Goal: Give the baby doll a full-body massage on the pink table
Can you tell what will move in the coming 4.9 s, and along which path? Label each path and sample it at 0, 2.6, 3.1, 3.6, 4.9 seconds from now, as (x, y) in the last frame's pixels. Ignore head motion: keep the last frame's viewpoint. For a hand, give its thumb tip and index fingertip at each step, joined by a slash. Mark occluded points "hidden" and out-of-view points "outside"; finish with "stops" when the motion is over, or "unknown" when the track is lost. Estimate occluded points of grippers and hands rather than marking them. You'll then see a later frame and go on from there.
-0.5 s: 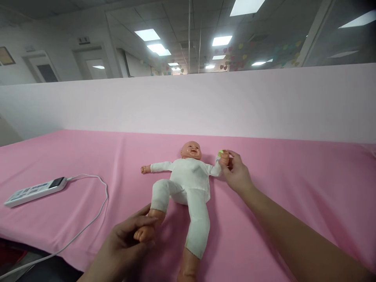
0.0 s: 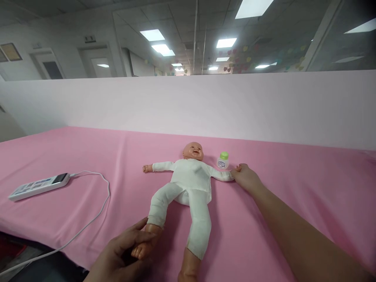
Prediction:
right hand: (233, 171)/(237, 169) (233, 170)/(237, 172) (235, 169)/(239, 168) (235, 169)/(241, 163) (193, 277)/(189, 257)

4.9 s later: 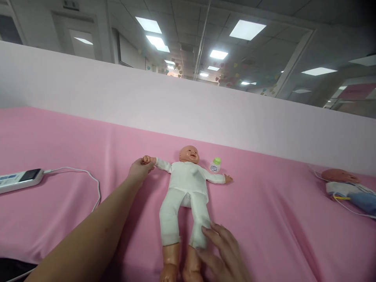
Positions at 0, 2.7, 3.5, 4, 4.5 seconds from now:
baby doll in white outfit: (187, 185) (192, 192) (191, 191) (189, 191) (193, 193)
left hand: (157, 162)/(152, 163) (187, 178)/(188, 169) (181, 174)/(181, 164) (159, 161)/(159, 161) (184, 180)/(189, 168)
right hand: (199, 272)/(197, 254) (218, 255)/(219, 232) (218, 249)/(220, 228) unknown

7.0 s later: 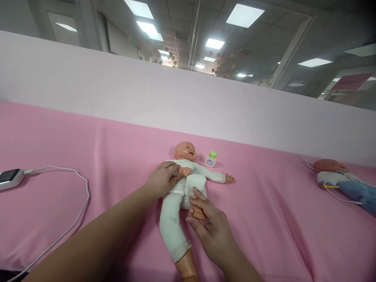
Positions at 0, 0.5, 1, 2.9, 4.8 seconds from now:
left hand: (180, 176)/(182, 169) (151, 156)/(151, 157) (158, 156)/(157, 154) (166, 163)/(166, 161) (170, 167)/(171, 161)
right hand: (190, 218)/(189, 202) (210, 277)/(205, 247) outside/(203, 265) (210, 268)/(206, 248) (206, 252)/(203, 229)

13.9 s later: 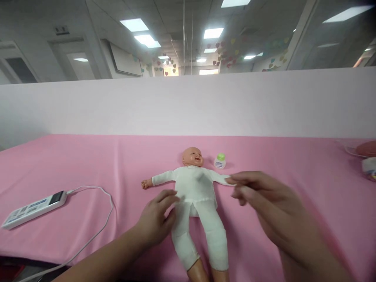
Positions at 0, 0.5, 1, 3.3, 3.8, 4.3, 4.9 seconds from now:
baby doll in white outfit: (194, 193) (193, 190) (193, 192) (187, 194) (195, 192) (190, 192) (182, 191)
left hand: (173, 208)/(182, 201) (189, 171)/(184, 164) (190, 172)/(184, 164) unknown
right hand: (236, 188)/(231, 179) (203, 178)/(203, 179) (198, 179)/(204, 171) (212, 174)/(215, 173) (214, 175)/(215, 169) (193, 189)/(193, 174) (186, 217)/(187, 175)

